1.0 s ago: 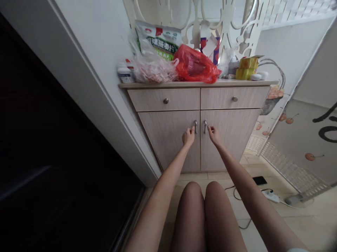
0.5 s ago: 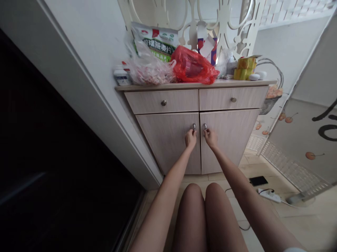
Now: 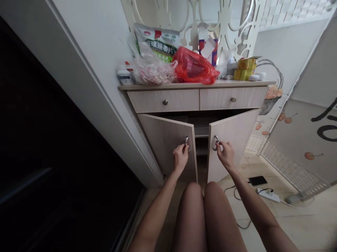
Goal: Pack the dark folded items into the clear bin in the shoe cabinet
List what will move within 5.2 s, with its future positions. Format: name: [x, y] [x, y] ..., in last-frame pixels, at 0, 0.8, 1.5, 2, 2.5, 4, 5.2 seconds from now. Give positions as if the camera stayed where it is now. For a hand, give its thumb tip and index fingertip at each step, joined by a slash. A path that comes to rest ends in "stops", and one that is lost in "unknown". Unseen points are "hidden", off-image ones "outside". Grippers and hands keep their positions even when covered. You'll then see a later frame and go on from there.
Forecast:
light wood cabinet door: [170, 147] [150, 161] [123, 167] [117, 165] stops
light wood cabinet door: [231, 144] [253, 157] [269, 156] [282, 156] stops
clear plastic bin: hidden [204, 126] [204, 126] [204, 126] [203, 125] [205, 174] [205, 174]
dark folded item: hidden [230, 125] [230, 125] [230, 125] [230, 125] [230, 125] [221, 136]
left hand: [186, 146]/[188, 148] [137, 178]/[137, 177] [88, 191]/[87, 183] [184, 138]/[185, 137] [191, 129]/[192, 131] [183, 181]/[185, 175] [183, 181]/[183, 174]
right hand: [217, 144]/[216, 144] [270, 170]/[267, 169] unknown

